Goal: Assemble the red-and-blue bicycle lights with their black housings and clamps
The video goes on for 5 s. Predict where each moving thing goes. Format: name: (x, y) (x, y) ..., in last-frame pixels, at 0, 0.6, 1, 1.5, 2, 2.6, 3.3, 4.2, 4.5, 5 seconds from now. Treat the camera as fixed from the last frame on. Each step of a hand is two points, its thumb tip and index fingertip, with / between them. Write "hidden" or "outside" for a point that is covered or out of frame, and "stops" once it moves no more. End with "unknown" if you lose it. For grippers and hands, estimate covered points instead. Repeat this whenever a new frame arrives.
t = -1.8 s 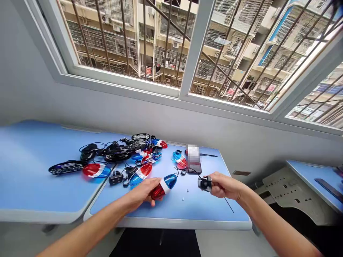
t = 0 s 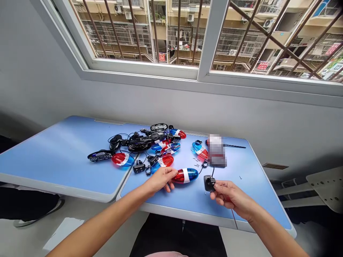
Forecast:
black wired switch unit: (209, 183) (211, 183) (206, 184) (201, 178) (195, 178) (189, 180) (191, 168) (195, 167) (206, 166) (245, 171)
small red-handled screwdriver: (233, 216) (232, 216) (222, 217) (214, 212) hidden hidden (211, 201) (227, 192) (234, 189) (273, 178)
left hand: (182, 171)/(179, 177) (188, 177)/(189, 169) (188, 172)/(191, 176) (185, 174)/(187, 174) (178, 177)/(180, 166) (183, 172)/(189, 165) (188, 173)/(193, 164) (191, 170)/(196, 165) (182, 171)/(195, 158) (182, 179)/(184, 170)
right hand: (212, 183)/(215, 192) (214, 184)/(216, 193) (207, 187)/(206, 189) (202, 182)/(204, 183) (199, 178)/(198, 178) (192, 178)/(193, 177) (193, 172)/(192, 174) (196, 168)/(194, 160) (207, 164)/(204, 159) (247, 171)/(243, 159)

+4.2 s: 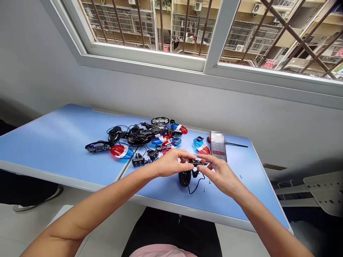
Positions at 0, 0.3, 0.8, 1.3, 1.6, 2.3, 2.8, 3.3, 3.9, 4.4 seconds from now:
black wired switch unit: (197, 164) (209, 164) (251, 171) (272, 178) (246, 178) (200, 172) (192, 164) (194, 160) (193, 165) (190, 165)
small red-handled screwdriver: (230, 192) (238, 189) (281, 181) (322, 198) (285, 201) hidden hidden hidden hidden hidden
left hand: (193, 166)/(198, 162) (184, 167)/(197, 155) (182, 176)/(184, 166) (180, 177)/(182, 169) (180, 178)/(182, 170) (181, 177)/(184, 168) (181, 177)/(183, 168) (182, 175)/(184, 167) (188, 171)/(189, 164) (192, 165)/(193, 166)
right hand: (198, 165)/(196, 156) (211, 162)/(207, 156) (254, 171)/(248, 158) (279, 186)/(274, 170) (251, 186)/(248, 171) (205, 176)/(198, 165) (193, 166)/(192, 160) (199, 160)/(191, 156) (196, 167)/(188, 153) (203, 164)/(199, 165)

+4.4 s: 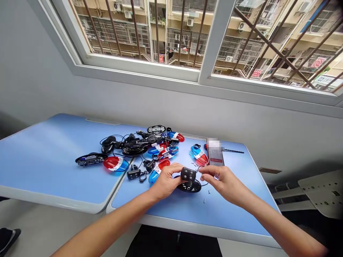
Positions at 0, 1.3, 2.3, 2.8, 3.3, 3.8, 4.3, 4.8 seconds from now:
red-and-blue bicycle light with black housing: (189, 186) (189, 186) (181, 185) (182, 185) (179, 178) stops
black wired switch unit: (188, 175) (208, 183) (228, 197) (224, 194) (221, 191) (218, 189) (216, 183) (217, 184)
black ring clamp: (143, 177) (143, 177) (143, 177) (143, 177) (144, 178) (144, 179) (169, 182) (172, 181)
small red-handled screwdriver: hidden (234, 208) (253, 204) hidden hidden hidden hidden hidden
left hand: (191, 175)/(192, 176) (175, 194)/(177, 175) (173, 191)/(181, 180) (171, 191)/(181, 180) (155, 181)/(157, 174) (146, 180)/(147, 174) (171, 185)/(172, 172) (171, 182)/(173, 174)
right hand: (202, 174)/(197, 175) (212, 183)/(207, 181) (235, 200)/(228, 192) unknown

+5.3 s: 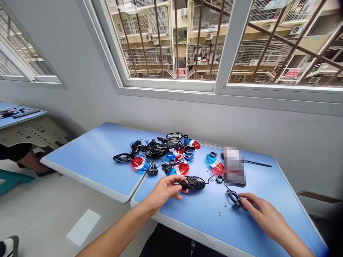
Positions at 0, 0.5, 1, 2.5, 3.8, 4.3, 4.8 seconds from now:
black wired switch unit: (234, 198) hidden hidden (236, 197) (243, 195) (259, 194) (275, 198)
black ring clamp: (183, 185) (185, 184) (191, 179) (190, 177) (193, 181) stops
small red-handled screwdriver: hidden hidden hidden hidden hidden (285, 230) (305, 238)
left hand: (186, 185)/(187, 180) (188, 187)/(187, 180) (193, 180)/(192, 176) (189, 179)/(194, 174) (191, 185)/(192, 179) (192, 185)/(192, 180) (193, 187)/(191, 181)
right hand: (242, 197)/(238, 197) (219, 197)/(214, 193) (206, 193)/(202, 187) (197, 176)/(194, 178) (246, 200)/(241, 189) (265, 191)/(255, 194) (281, 193)/(276, 201)

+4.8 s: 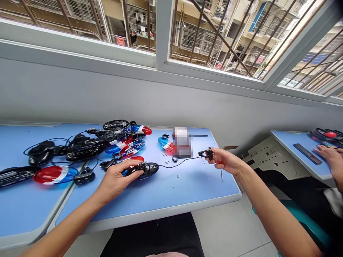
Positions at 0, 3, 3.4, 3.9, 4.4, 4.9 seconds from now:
red-and-blue bicycle light with black housing: (143, 171) (151, 166) (151, 162) (149, 165) (149, 174) (148, 171)
black wired switch unit: (207, 154) (218, 158) (214, 156) (212, 157) (204, 165) (199, 162)
black ring clamp: (141, 168) (150, 160) (150, 156) (148, 159) (151, 171) (151, 169)
left hand: (144, 171)/(142, 166) (153, 163)/(149, 159) (153, 162)/(152, 158) (151, 162)/(149, 157) (149, 174)/(151, 171) (150, 170)/(151, 167)
right hand: (210, 150)/(208, 156) (212, 164)/(219, 154) (211, 161)/(220, 151) (212, 162)/(219, 153) (206, 170)/(207, 160) (180, 175)/(179, 175)

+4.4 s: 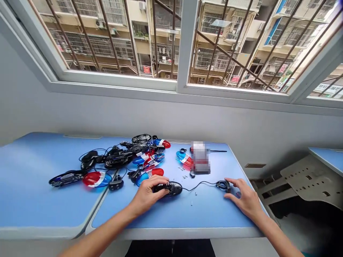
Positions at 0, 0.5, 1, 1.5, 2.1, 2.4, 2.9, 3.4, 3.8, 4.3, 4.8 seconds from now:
small red-handled screwdriver: hidden hidden hidden hidden hidden (201, 191) (180, 183) (174, 178) (169, 177) (172, 174) hidden
small silver screw: (196, 194) (196, 194) (177, 186) (169, 185) hidden hidden hidden hidden hidden hidden hidden
right hand: (226, 191)/(227, 179) (198, 194)/(196, 193) (179, 185)/(178, 184) (172, 183)/(171, 183) (178, 179)/(179, 182) (218, 174)/(209, 176) (188, 183)/(185, 187) (177, 174)/(179, 184) (169, 171)/(176, 182) (166, 169)/(174, 180) (180, 163)/(177, 164)

